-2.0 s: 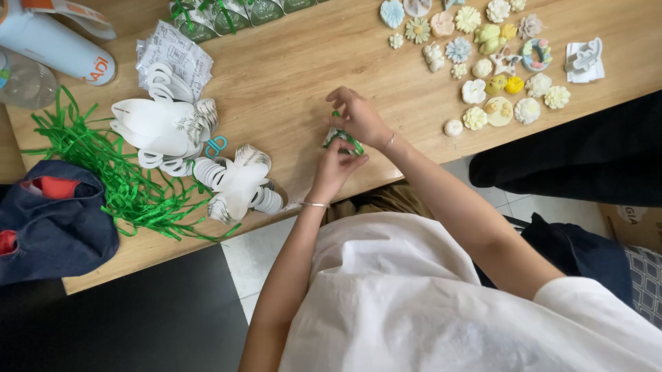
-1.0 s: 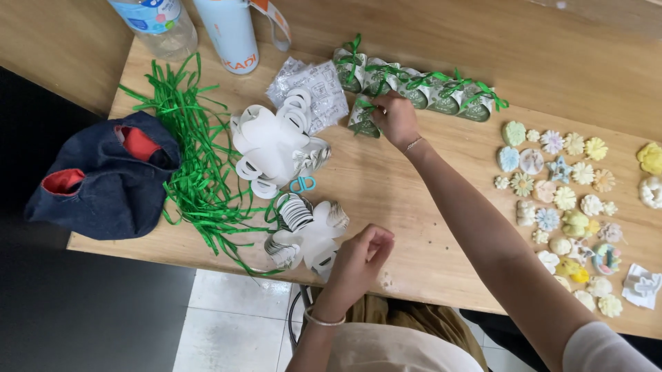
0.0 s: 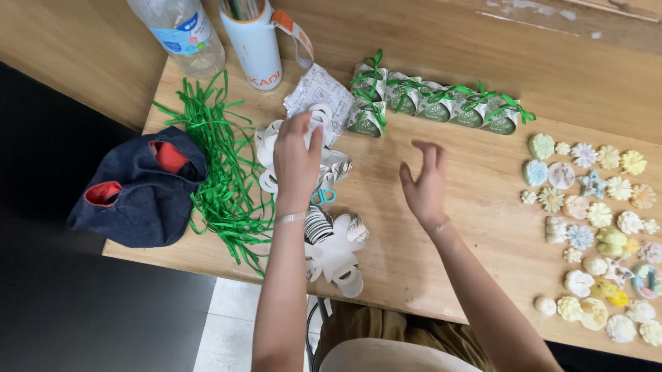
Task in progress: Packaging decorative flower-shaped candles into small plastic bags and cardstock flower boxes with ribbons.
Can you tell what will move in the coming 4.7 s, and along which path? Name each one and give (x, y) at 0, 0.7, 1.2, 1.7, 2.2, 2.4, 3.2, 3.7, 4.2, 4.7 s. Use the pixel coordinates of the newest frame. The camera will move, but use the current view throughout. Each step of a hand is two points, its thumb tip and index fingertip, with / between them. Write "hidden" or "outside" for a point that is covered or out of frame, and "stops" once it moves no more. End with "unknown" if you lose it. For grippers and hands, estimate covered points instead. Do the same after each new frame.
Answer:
small printed plastic bag: hidden (336, 100) (368, 122) (529, 271) (539, 294) (518, 315) (506, 280) (489, 290) (493, 284) (471, 288)
left hand: (319, 127)/(309, 115) (307, 100)/(304, 101) (347, 149)/(337, 156) (484, 267)/(472, 236) (521, 288)/(528, 269) (515, 315)/(524, 292) (481, 259)/(502, 256) (488, 288)/(468, 237) (519, 353)/(557, 279) (474, 310)/(535, 272)
right hand: (404, 165)/(415, 142) (458, 267)/(454, 261) (458, 276)/(454, 270) (541, 279)/(547, 274) (561, 325)/(605, 306) (530, 302)/(539, 279) (490, 313)/(500, 300) (547, 298)/(547, 295) (524, 288)/(525, 287) (515, 295)/(513, 293)

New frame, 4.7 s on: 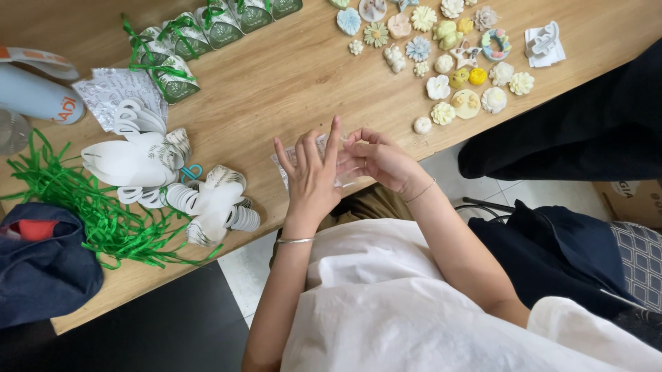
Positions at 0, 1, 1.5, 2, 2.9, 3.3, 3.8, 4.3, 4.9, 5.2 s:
small printed plastic bag: (313, 163) (334, 169) (311, 174) (313, 174) (292, 171) (293, 171) (292, 173) (283, 160) (295, 161) (299, 167)
round white flower candle: (422, 125) (422, 125) (426, 124) (413, 121) (333, 71) (350, 67) (356, 91) (319, 120) (305, 148) (299, 152)
left hand: (335, 178)/(335, 117) (355, 188)/(346, 126) (332, 187)/(303, 129) (332, 186)/(300, 132) (324, 174)/(258, 129) (322, 176)/(259, 131) (323, 178)/(260, 132) (320, 170)/(246, 119) (323, 175)/(262, 117) (322, 177)/(264, 118)
right hand: (349, 144)/(349, 144) (352, 146)/(336, 150) (419, 134)/(443, 125) (402, 128)/(423, 121) (346, 93)/(344, 50) (368, 77)/(344, 67) (374, 97)/(346, 83) (330, 130)/(325, 100) (311, 162)/(303, 135) (305, 168)/(299, 140)

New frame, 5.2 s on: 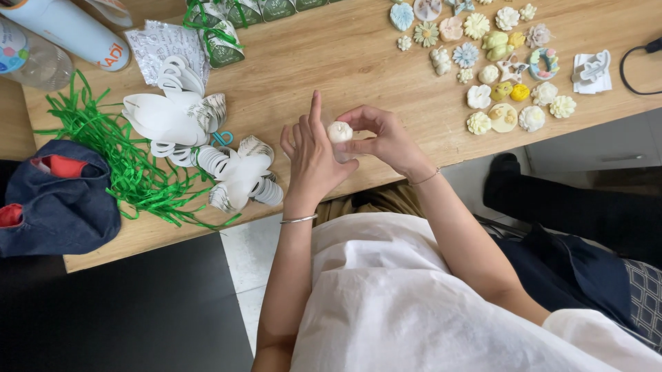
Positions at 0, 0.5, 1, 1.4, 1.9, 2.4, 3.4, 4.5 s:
small printed plastic bag: (335, 148) (326, 132) (337, 137) (337, 137) (363, 143) (348, 111) (362, 124) (365, 127)
round white flower candle: (339, 132) (349, 128) (355, 127) (350, 137) (353, 146) (344, 127) (362, 133) (367, 144)
left hand: (354, 163)/(313, 93) (344, 146)/(274, 92) (342, 140)/(344, 131) (341, 144)/(340, 129) (379, 149)/(375, 132) (339, 112)/(345, 98) (347, 125)/(315, 102) (352, 139)/(348, 116)
right hand: (341, 150)/(339, 122) (350, 146)/(350, 122) (359, 141)/(352, 113) (362, 142)/(351, 118) (374, 153)/(358, 129) (402, 104)/(388, 89) (398, 108)/(400, 104) (391, 118)/(398, 78)

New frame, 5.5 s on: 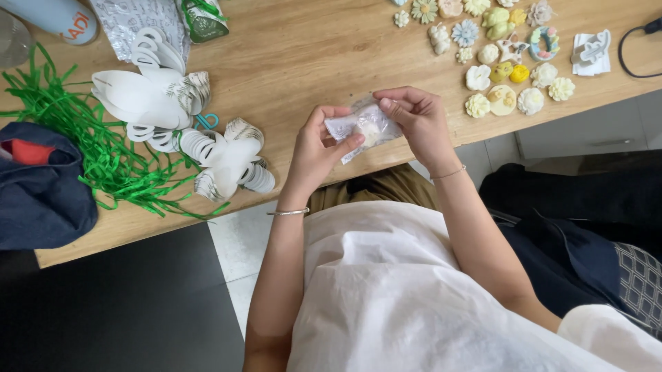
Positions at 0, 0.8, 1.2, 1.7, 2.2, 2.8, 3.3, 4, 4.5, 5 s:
small printed plastic bag: (363, 128) (361, 136) (340, 153) (318, 145) (343, 135) (396, 87) (338, 129) (342, 139) (345, 142) hidden
round white flower candle: (367, 131) (363, 143) (344, 154) (323, 145) (346, 137) (397, 86) (338, 131) (340, 140) hidden hidden
white and green cardstock flower box: (230, 159) (230, 159) (230, 159) (238, 165) (235, 167) (310, 123) (333, 136) (342, 138) stops
left hand: (363, 137)/(348, 114) (358, 153)/(345, 133) (335, 168)/(315, 150) (229, 162)/(214, 157) (222, 164)/(211, 166) (269, 108)/(264, 113) (305, 115)/(297, 120) (334, 134)/(319, 125) (342, 140)/(323, 122) (346, 139)/(317, 108)
right hand: (383, 102)/(376, 96) (367, 133)/(369, 86) (352, 172)/(342, 152) (324, 167)/(325, 151) (341, 154)/(349, 144) (390, 97)/(395, 90) (332, 138)/(338, 129) (343, 154)/(340, 136) (354, 139)/(365, 115) (354, 138)/(362, 139)

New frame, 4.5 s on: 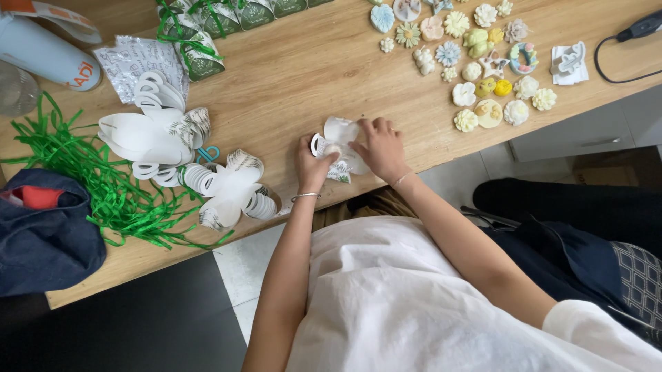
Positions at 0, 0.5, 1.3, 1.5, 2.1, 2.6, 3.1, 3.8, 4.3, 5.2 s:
white and green cardstock flower box: (339, 150) (339, 149) (324, 135) (326, 130) (325, 131) (329, 132) (336, 134) (334, 135) (337, 133) (327, 145)
left hand: (338, 153)/(318, 137) (341, 152)/(311, 124) (349, 162)/(294, 128) (320, 135)/(279, 120) (317, 129)/(313, 115) (325, 128)/(320, 119) (330, 129)/(327, 124) (328, 132)/(325, 125) (331, 132)/(328, 130) (324, 137)/(313, 142)
right hand: (348, 151)/(357, 127) (348, 150)/(356, 151) (338, 135)/(338, 131) (341, 125)/(340, 119) (335, 132)/(336, 126) (337, 129)/(336, 124) (342, 138)/(343, 126) (343, 139)/(341, 116) (340, 137)/(341, 120) (335, 142)/(334, 136)

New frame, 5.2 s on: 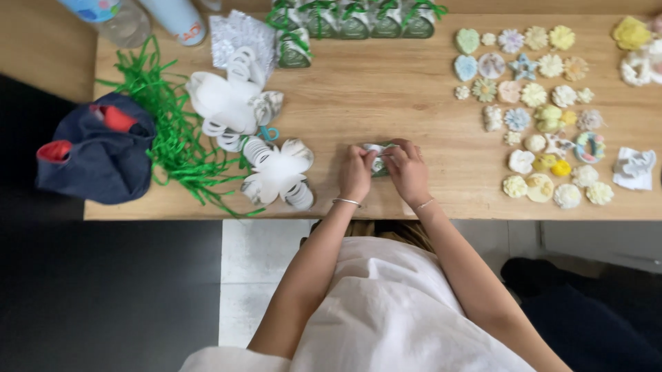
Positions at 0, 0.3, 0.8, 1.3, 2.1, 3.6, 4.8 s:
white and green cardstock flower box: (378, 159) (386, 157) (385, 158) (382, 154) (375, 151) (386, 140) (386, 148)
green ribbon strand: hidden hidden hidden hidden (203, 173) (385, 162) (410, 178)
left hand: (375, 151)/(363, 152) (378, 153)/(370, 149) (381, 151)/(376, 151) (380, 164)/(364, 148) (201, 165)/(200, 164) (384, 147)/(380, 136) (382, 143)/(381, 142)
right hand: (385, 159)/(387, 153) (390, 154)/(393, 149) (388, 155)/(389, 153) (385, 155)/(389, 149) (396, 161)/(394, 151) (392, 154)/(392, 154) (391, 144)/(396, 144)

